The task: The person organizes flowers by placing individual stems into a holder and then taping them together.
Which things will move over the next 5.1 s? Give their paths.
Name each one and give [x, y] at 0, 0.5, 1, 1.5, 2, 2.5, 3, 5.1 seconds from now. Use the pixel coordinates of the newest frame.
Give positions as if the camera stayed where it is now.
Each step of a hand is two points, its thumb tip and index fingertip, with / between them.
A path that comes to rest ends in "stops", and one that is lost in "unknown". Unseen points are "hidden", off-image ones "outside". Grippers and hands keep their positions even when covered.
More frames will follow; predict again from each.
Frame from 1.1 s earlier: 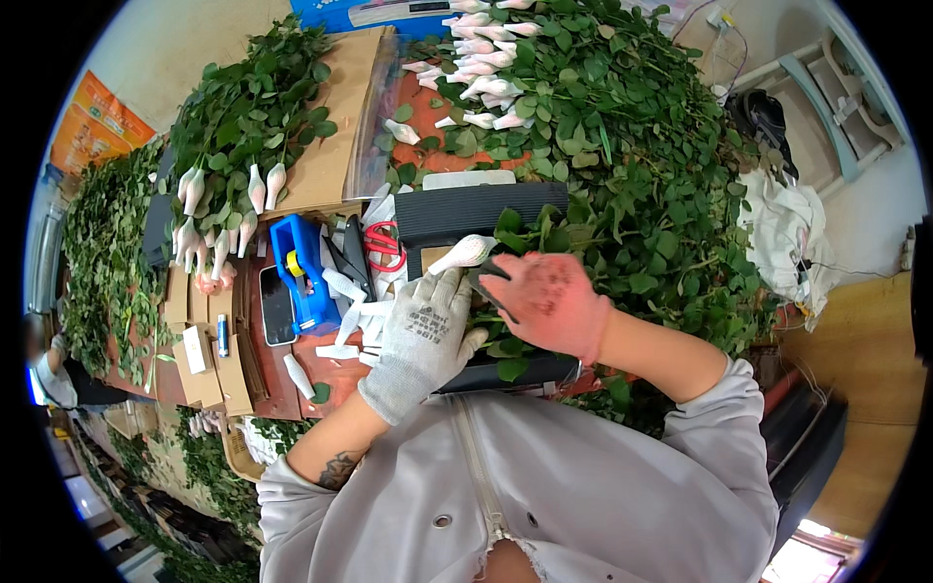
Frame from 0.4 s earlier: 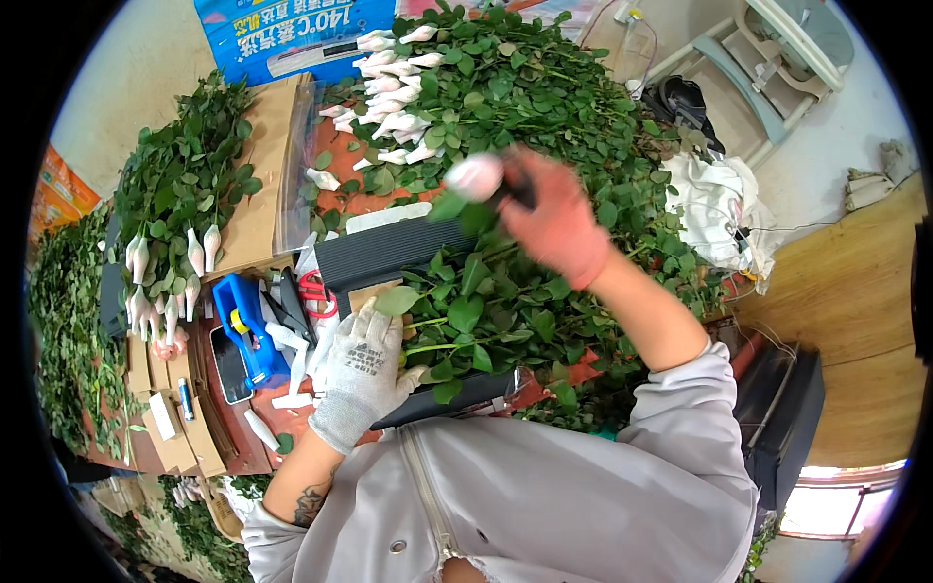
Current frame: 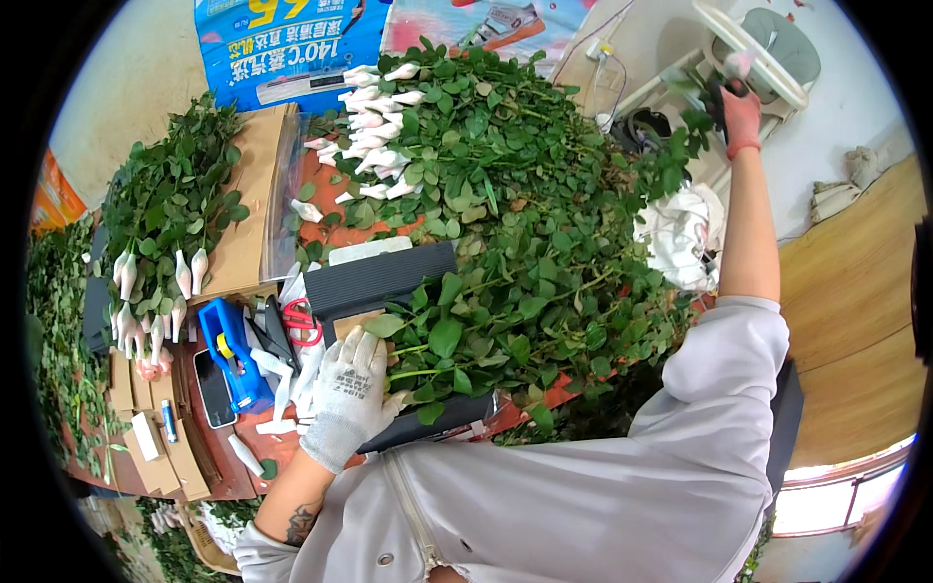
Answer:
pink rose with leafy stem: [736, 70] [768, 22] [366, 317] [363, 315] [368, 313] [369, 314] [358, 315] [358, 317]
white mesh bud sleeve: [738, 64] [771, 11] [358, 319] [356, 316] [356, 315] [355, 318] hidden hidden
left hand: [404, 394]/[384, 340] [407, 396]/[383, 344] [414, 397]/[384, 347] [390, 380]/[377, 336] [328, 333]/[333, 324] [326, 330]/[330, 326] [371, 384]/[375, 344] [399, 432]/[384, 394]
right hand: [720, 87]/[720, 84] [756, 72]/[756, 51] [415, 322]/[401, 310] [413, 322]/[392, 309] [408, 319]/[394, 304] [408, 318]/[390, 302] [413, 320]/[385, 307] [423, 380]/[406, 358]

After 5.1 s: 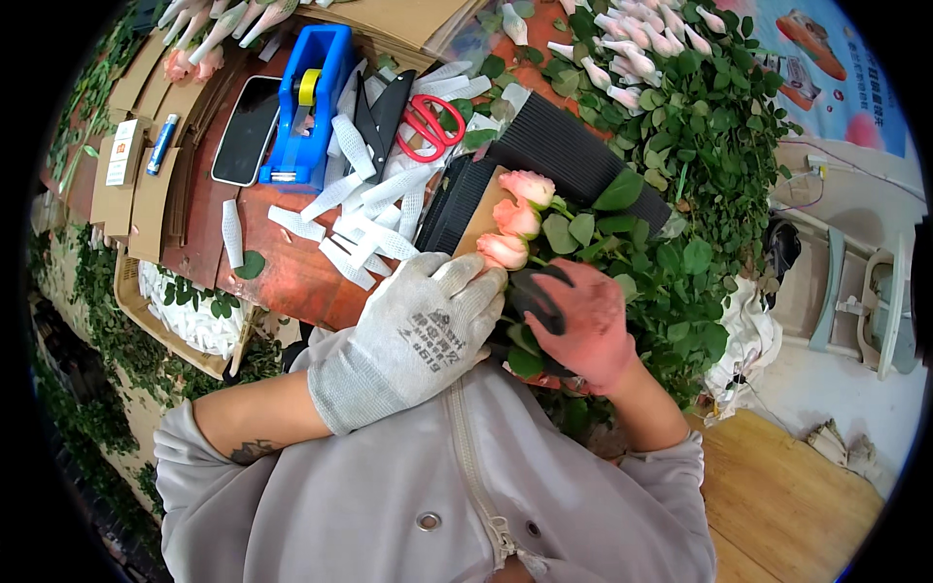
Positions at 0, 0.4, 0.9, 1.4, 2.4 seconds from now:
left hand: [472, 353]/[495, 303] [475, 359]/[489, 303] [491, 347]/[504, 278] [508, 325]/[521, 243] [440, 297]/[469, 222]
right hand: [535, 311]/[543, 277] [532, 287]/[538, 250] [550, 267]/[555, 237] [554, 254]/[570, 219] [551, 240]/[562, 212]

